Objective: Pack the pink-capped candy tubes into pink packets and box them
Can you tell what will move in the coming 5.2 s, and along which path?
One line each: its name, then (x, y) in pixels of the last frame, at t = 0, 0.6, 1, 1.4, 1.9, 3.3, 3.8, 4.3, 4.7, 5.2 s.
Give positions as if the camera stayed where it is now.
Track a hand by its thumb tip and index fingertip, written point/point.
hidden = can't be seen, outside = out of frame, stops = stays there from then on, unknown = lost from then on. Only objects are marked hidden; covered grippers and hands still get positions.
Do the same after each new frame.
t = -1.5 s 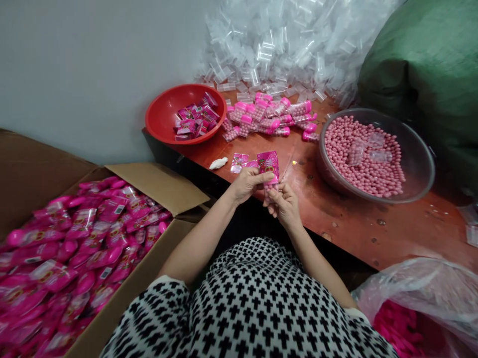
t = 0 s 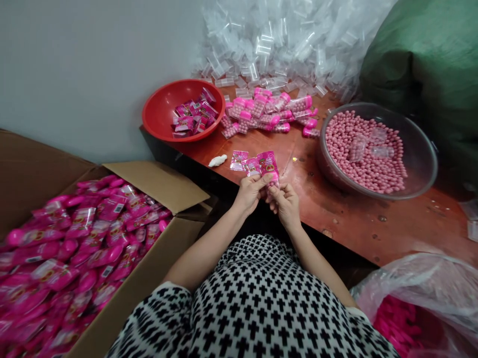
pink printed packet: hidden hidden hidden hidden (249, 170) (255, 159) (237, 169) (226, 166) (238, 171) (239, 172)
pink-capped candy tube: hidden hidden hidden hidden hidden hidden hidden hidden (292, 161) (281, 161)
left hand: (275, 176)/(272, 184) (268, 178)/(268, 181) (268, 179)/(266, 182) (272, 186)/(270, 190) (101, 212)/(137, 188) (257, 171)/(254, 167) (242, 169)/(240, 174) (230, 165)/(231, 170) (234, 164)/(236, 169) (235, 165)/(239, 167)
right hand: (271, 187)/(275, 191) (271, 191)/(269, 187) (272, 191)/(274, 188) (272, 189)/(277, 187) (254, 185)/(258, 185) (261, 162)/(269, 155) (261, 160)/(264, 153) (273, 125)/(267, 122) (301, 148)/(298, 137) (278, 164)/(284, 167)

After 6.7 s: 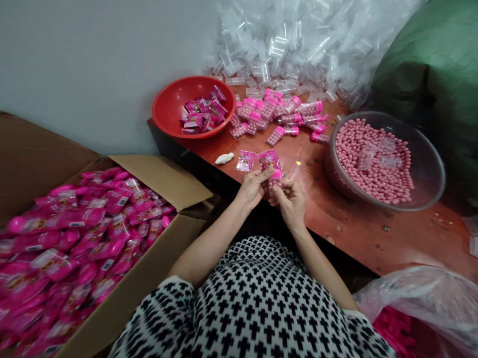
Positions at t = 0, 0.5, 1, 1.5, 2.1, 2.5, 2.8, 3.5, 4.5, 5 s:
pink printed packet: (270, 162) (274, 164) (275, 165) (267, 166) (99, 191) hidden hidden hidden hidden hidden
pink-capped candy tube: (274, 184) (278, 183) (278, 187) (272, 181) (101, 191) hidden hidden hidden hidden hidden
pink printed packet: (271, 174) (271, 174) (271, 174) (271, 174) (271, 174) (271, 174) (274, 174) (253, 179) (251, 170) (256, 168)
pink-capped candy tube: (276, 136) (276, 136) (276, 136) (276, 136) (276, 136) (276, 136) (276, 136) (274, 137) (286, 166) (268, 181)
left hand: (276, 169)/(273, 175) (282, 173)/(280, 177) (284, 176)/(280, 180) (277, 177)/(274, 181) (126, 191)/(153, 176) (274, 176)/(274, 169) (275, 178)/(277, 173) (253, 171)/(251, 178) (245, 163)/(247, 166) (257, 166)/(257, 171)
right hand: (274, 186)/(279, 187) (278, 184)/(281, 185) (278, 186)/(282, 188) (278, 189)/(280, 183) (270, 185)/(272, 187) (292, 179)/(292, 183) (280, 169)/(282, 166) (269, 131)/(286, 129) (286, 167)/(287, 176) (272, 184)/(270, 187)

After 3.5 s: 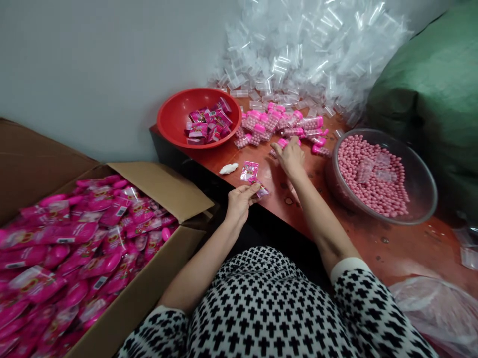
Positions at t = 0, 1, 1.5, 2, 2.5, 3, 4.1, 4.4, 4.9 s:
pink printed packet: (258, 190) (257, 182) (263, 181) (273, 176) (278, 176) (279, 177) (167, 186) hidden hidden
pink-capped candy tube: (279, 148) (292, 179) (276, 194) (280, 194) (282, 195) (283, 195) (170, 187) hidden hidden
left hand: (261, 183)/(257, 189) (252, 174)/(253, 177) (265, 177)/(264, 182) (277, 179)/(274, 185) (284, 182)/(278, 189) (283, 183)/(280, 190) (177, 195)/(193, 186) (244, 182)/(239, 171) (254, 176)/(257, 172)
right hand: (274, 143)/(289, 142) (291, 179)/(292, 187) (279, 196)/(276, 198) (281, 196)/(277, 197) (284, 196)/(279, 197) (284, 198)/(281, 197) (273, 196)/(271, 202) (277, 194)/(275, 200) (272, 181)/(272, 181)

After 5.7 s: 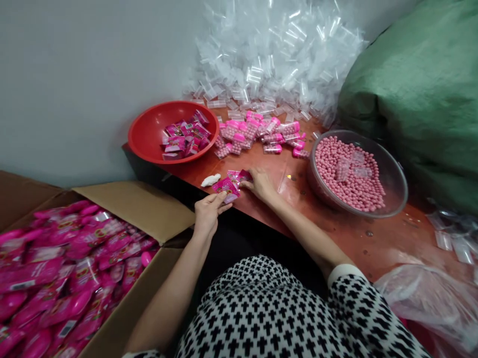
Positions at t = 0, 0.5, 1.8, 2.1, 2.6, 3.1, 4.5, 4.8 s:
pink printed packet: (225, 189) (210, 197) (255, 185) (258, 184) (260, 186) (260, 187) (253, 182) (254, 186)
pink-capped candy tube: (300, 153) (296, 153) (262, 206) (264, 204) (265, 207) (265, 209) (258, 201) (258, 205)
left hand: (231, 192)/(230, 194) (215, 192)/(216, 202) (259, 191)/(258, 192) (265, 192)/(262, 199) (270, 194)/(266, 200) (270, 197)/(266, 202) (254, 190)/(256, 195) (263, 195)/(260, 198)
right hand: (245, 177)/(248, 172) (290, 162)/(299, 158) (264, 211)/(263, 208) (265, 210)/(264, 207) (268, 207)/(264, 207) (267, 206)/(264, 208) (265, 209)/(266, 206) (264, 212)/(267, 210)

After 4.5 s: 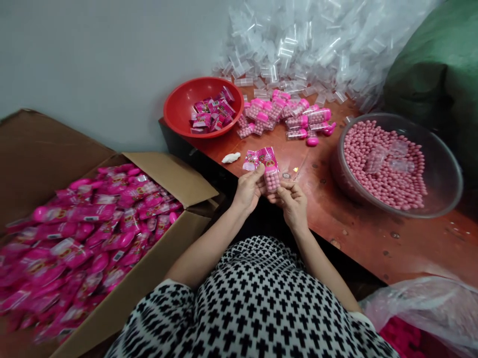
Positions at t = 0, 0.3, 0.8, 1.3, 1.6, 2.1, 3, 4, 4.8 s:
pink printed packet: (268, 158) (270, 163) (273, 167) (270, 165) (275, 165) (270, 169) (271, 174) (278, 176) (268, 169)
pink-capped candy tube: (272, 179) (271, 182) (277, 185) (273, 185) (278, 186) (277, 186) (274, 189) (278, 184) (270, 181)
left hand: (269, 166)/(271, 173) (277, 172)/(274, 176) (279, 175)/(277, 181) (274, 168)/(274, 177) (276, 170)/(279, 181) (278, 176)/(278, 185) (286, 182)/(284, 187) (283, 192)/(281, 181) (277, 181)/(276, 180)
right hand: (278, 187)/(279, 185) (276, 190)/(279, 190) (280, 191)/(284, 193) (277, 193)/(280, 188) (281, 191)/(283, 192) (280, 192)/(282, 194) (278, 199)/(280, 199) (287, 187)/(286, 191) (280, 194)/(282, 191)

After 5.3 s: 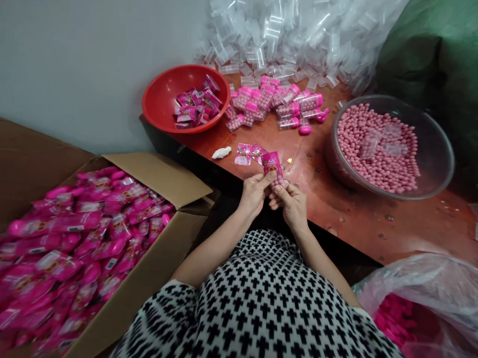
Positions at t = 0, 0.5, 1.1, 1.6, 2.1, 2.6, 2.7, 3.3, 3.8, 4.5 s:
pink printed packet: (272, 167) (197, 171) hidden hidden hidden hidden hidden hidden hidden hidden
pink-capped candy tube: (275, 176) (199, 172) hidden hidden hidden hidden hidden hidden hidden hidden
pink printed packet: hidden (258, 153) (258, 153) (266, 153) (265, 159) (254, 160) (254, 162) (259, 167) (268, 162) (278, 162)
pink-capped candy tube: (305, 129) (305, 129) (305, 129) (305, 129) (296, 139) (288, 149) (289, 148) (283, 182) (278, 184) (280, 185)
pink-capped candy tube: (288, 122) (288, 122) (288, 122) (288, 122) (288, 122) (282, 131) stops
left hand: (278, 172)/(276, 181) (198, 184)/(211, 183) (261, 157)/(262, 151) (265, 161)/(261, 151) (263, 161)/(261, 165) (257, 163)/(255, 167) (255, 162)/(256, 168) (261, 161)/(259, 165) (272, 163)/(270, 168) (285, 173)/(282, 179)
right hand: (275, 186)/(274, 191) (251, 193)/(258, 190) (275, 175)/(277, 184) (272, 153)/(277, 148) (303, 132)/(299, 120) (293, 150)/(284, 143) (294, 148)/(286, 143) (282, 187)/(284, 174) (278, 190)/(283, 182) (281, 186)/(290, 175)

